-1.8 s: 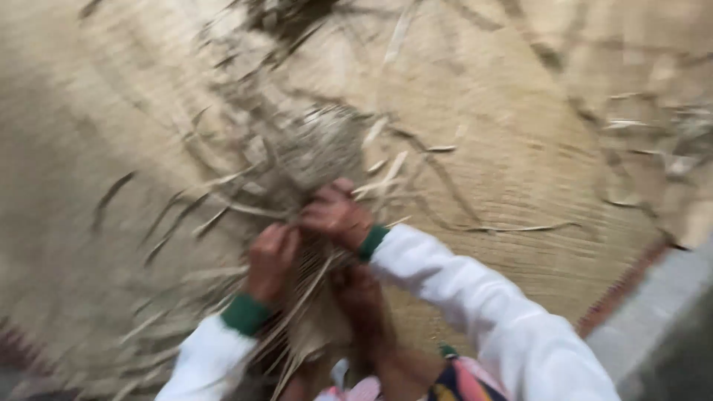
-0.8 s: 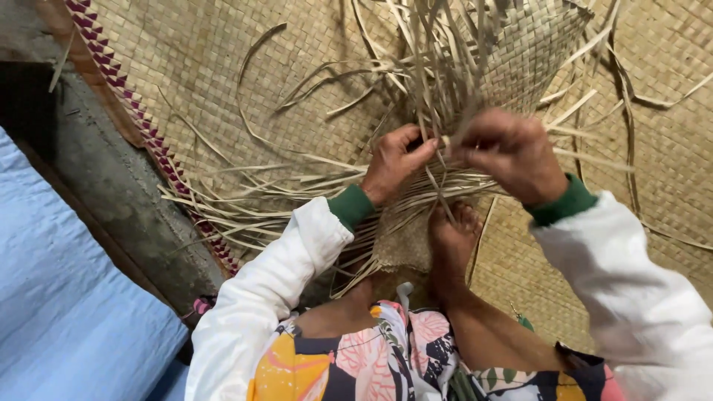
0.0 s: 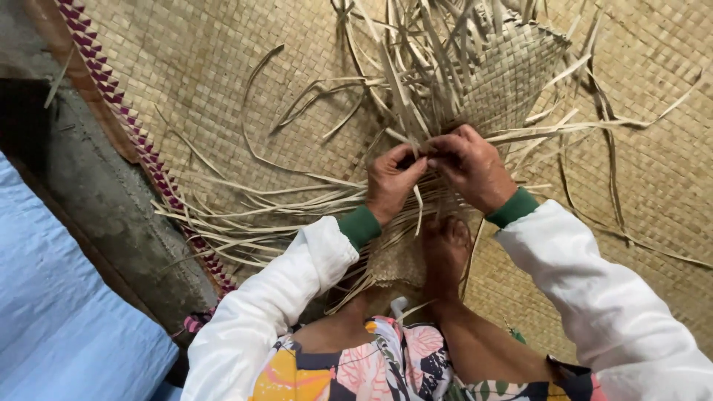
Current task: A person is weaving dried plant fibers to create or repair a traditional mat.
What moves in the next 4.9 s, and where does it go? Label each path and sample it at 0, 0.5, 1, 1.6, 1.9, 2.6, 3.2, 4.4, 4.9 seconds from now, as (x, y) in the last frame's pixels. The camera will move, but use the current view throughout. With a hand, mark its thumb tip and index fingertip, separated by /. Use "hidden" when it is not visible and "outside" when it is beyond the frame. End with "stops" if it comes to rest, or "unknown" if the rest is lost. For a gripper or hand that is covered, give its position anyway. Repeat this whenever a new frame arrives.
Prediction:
partly woven straw mat with loose strands: (448, 153) (447, 159) (447, 153) (447, 152) (444, 152) (438, 154) (430, 149) stops
left hand: (425, 158)/(425, 151) (432, 161)/(421, 155) (375, 142)/(395, 156) (399, 145)/(388, 140) (398, 158)/(396, 156) (397, 157)/(396, 142) (381, 155)/(382, 142) (383, 156)/(378, 154) (392, 160)/(382, 158)
right hand: (432, 158)/(431, 139) (457, 206)/(466, 203) (444, 164)/(452, 144) (429, 203)/(433, 195) (430, 204)/(431, 194) (462, 147)/(465, 144) stops

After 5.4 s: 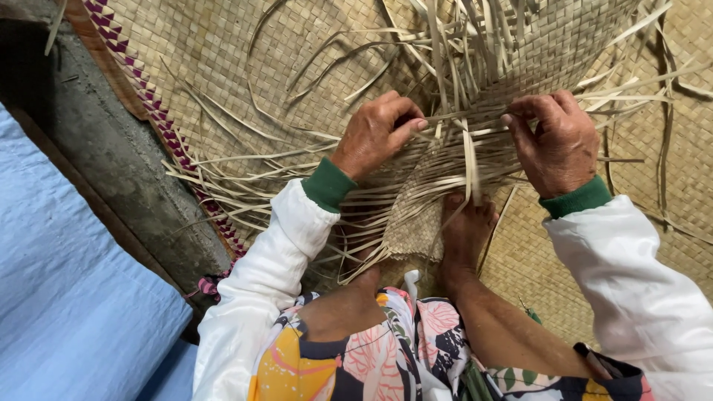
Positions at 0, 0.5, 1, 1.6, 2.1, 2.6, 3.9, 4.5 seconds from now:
partly woven straw mat with loose strands: (468, 117) (470, 116) (476, 119) (479, 120) (476, 119) (474, 120) (480, 117) (490, 113)
left hand: (421, 122)/(411, 124) (438, 121)/(429, 118) (436, 127)/(442, 119) (399, 130)/(395, 130) (269, 34)/(224, 21) (443, 125)/(436, 126) (452, 131)/(449, 128) (459, 127)/(462, 120)
right hand: (509, 117)/(517, 110) (499, 115)/(510, 108) (452, 146)/(467, 142) (482, 131)/(492, 126) (506, 112)/(520, 120) (464, 132)/(469, 127) (500, 112)/(489, 111) (477, 120)/(464, 117)

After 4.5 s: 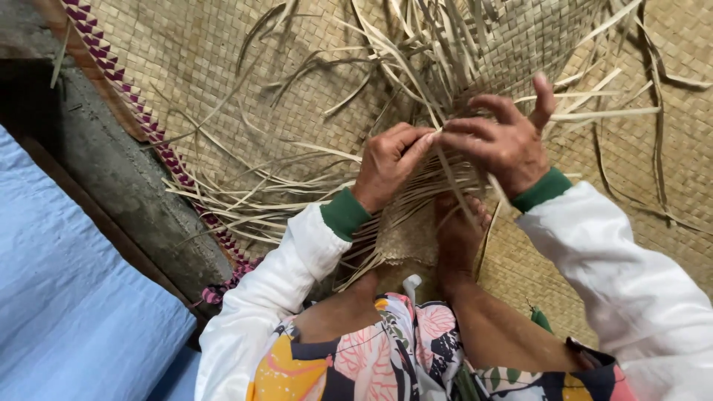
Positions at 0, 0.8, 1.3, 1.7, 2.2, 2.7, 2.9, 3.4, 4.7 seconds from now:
left hand: (430, 140)/(433, 133) (435, 142)/(435, 139) (440, 145)/(434, 140) (439, 135)/(434, 131) (438, 140)/(437, 127) (451, 130)/(443, 147) (452, 134)/(445, 139) (442, 130)/(432, 115) (428, 135)/(424, 136)
right hand: (447, 132)/(434, 130) (458, 130)/(461, 137) (443, 89)/(440, 94) (459, 130)/(456, 118) (459, 93)/(465, 100) (487, 196)/(472, 184) (459, 144)/(458, 135) (482, 199)/(490, 197) (458, 122)/(469, 119)

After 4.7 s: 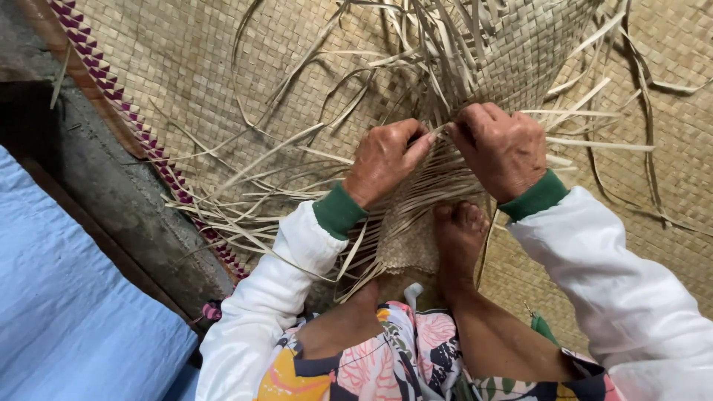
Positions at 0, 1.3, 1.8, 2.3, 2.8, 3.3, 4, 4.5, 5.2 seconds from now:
left hand: (427, 139)/(423, 139) (433, 143)/(434, 140) (437, 142)/(435, 139) (446, 141)/(443, 132) (453, 135)/(450, 130) (444, 131)/(439, 138) (448, 136)/(436, 121) (378, 168)/(372, 153) (428, 128)/(421, 131)
right hand: (457, 125)/(468, 122) (443, 119)/(440, 120) (443, 115)/(446, 119) (426, 85)/(430, 93) (465, 133)/(461, 122) (489, 176)/(483, 178) (460, 139)/(459, 125) (428, 156)/(452, 159) (462, 131)/(477, 135)

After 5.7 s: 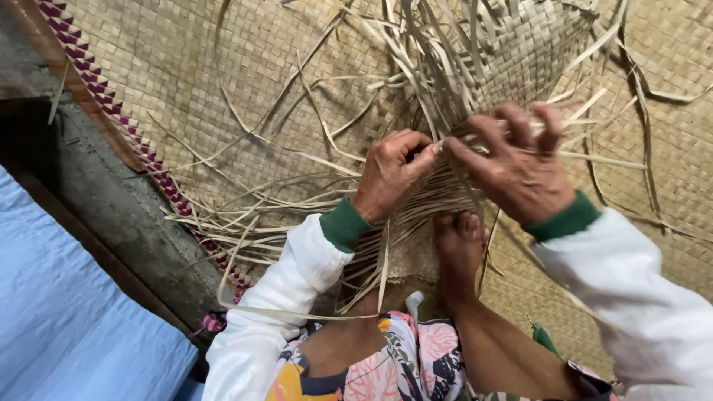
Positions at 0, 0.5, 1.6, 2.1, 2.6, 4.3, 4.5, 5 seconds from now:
partly woven straw mat with loose strands: (460, 141) (462, 143) (478, 154) (473, 147) (467, 147) (489, 148) (478, 145) (467, 144)
left hand: (433, 150)/(431, 153) (433, 148)/(440, 140) (459, 153)/(456, 151) (453, 143)/(458, 138) (448, 138)/(445, 140) (415, 165)/(403, 137) (437, 228)/(433, 217) (439, 136)/(431, 138)
right hand: (476, 130)/(463, 135) (457, 145)/(450, 148) (453, 129)/(449, 129) (468, 147)/(470, 130) (538, 173)/(485, 166) (489, 205)/(465, 122) (545, 113)/(551, 54) (444, 158)/(459, 165)

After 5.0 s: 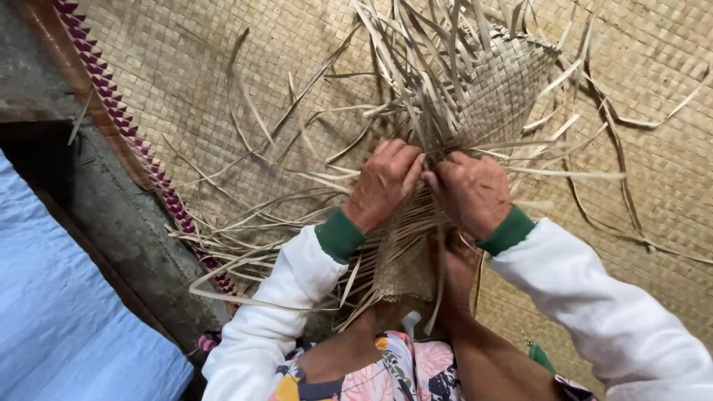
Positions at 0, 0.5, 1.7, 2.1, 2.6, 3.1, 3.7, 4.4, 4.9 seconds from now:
left hand: (424, 156)/(417, 158) (424, 163)/(425, 161) (437, 161)/(429, 160) (436, 163)/(431, 167) (447, 167)/(440, 162) (437, 152)/(442, 145) (437, 148)/(434, 155) (443, 153)/(433, 132) (419, 132)/(429, 138)
right hand: (430, 176)/(444, 182) (450, 164)/(462, 166) (431, 130)/(438, 140) (442, 150)/(449, 151) (435, 133)/(439, 132) (452, 143)/(448, 143) (470, 178)/(475, 188) (450, 147)/(457, 144) (440, 162)/(451, 163)

